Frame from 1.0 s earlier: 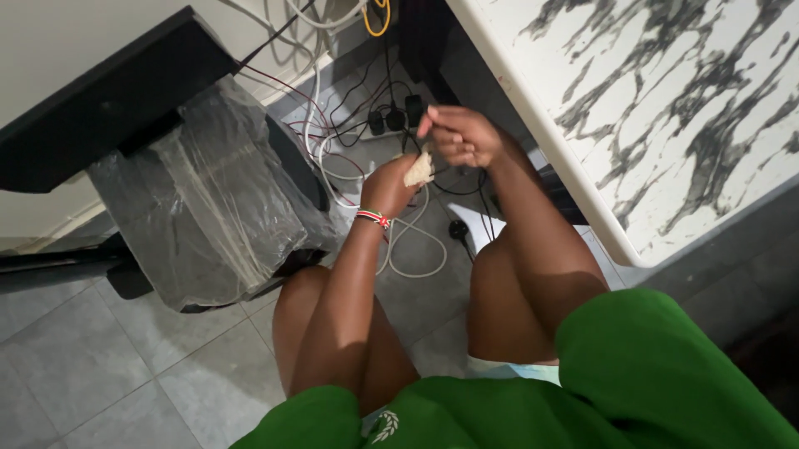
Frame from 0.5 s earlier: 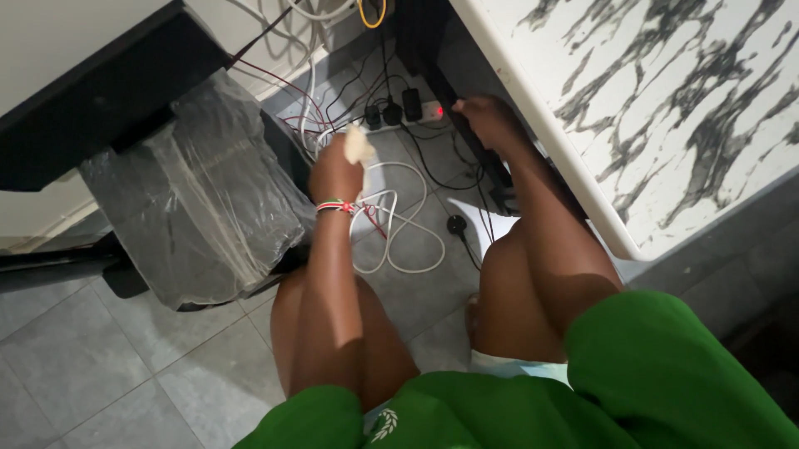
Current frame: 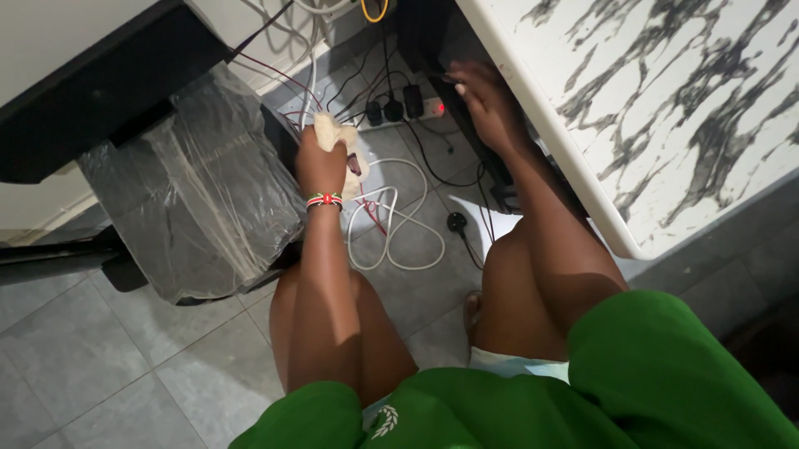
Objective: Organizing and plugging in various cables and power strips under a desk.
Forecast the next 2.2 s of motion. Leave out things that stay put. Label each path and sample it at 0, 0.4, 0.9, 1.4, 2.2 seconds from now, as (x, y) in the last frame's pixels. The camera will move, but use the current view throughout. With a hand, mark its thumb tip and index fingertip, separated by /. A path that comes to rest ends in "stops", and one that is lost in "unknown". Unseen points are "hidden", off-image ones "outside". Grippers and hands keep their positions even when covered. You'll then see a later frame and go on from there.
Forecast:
cream cleaning cloth: (341, 147) (347, 153) (382, 170) (372, 170) (349, 153)
thin black cable: (439, 77) (440, 69) (420, 88) (385, 151) (428, 176)
left hand: (343, 142)/(324, 130) (346, 134)/(323, 126) (384, 146)/(381, 142) (374, 135)/(379, 131) (356, 166)/(335, 155)
right hand: (458, 89)/(453, 74) (465, 79)/(454, 69) (436, 100)/(421, 88) (392, 159)/(384, 152) (456, 185)/(455, 181)

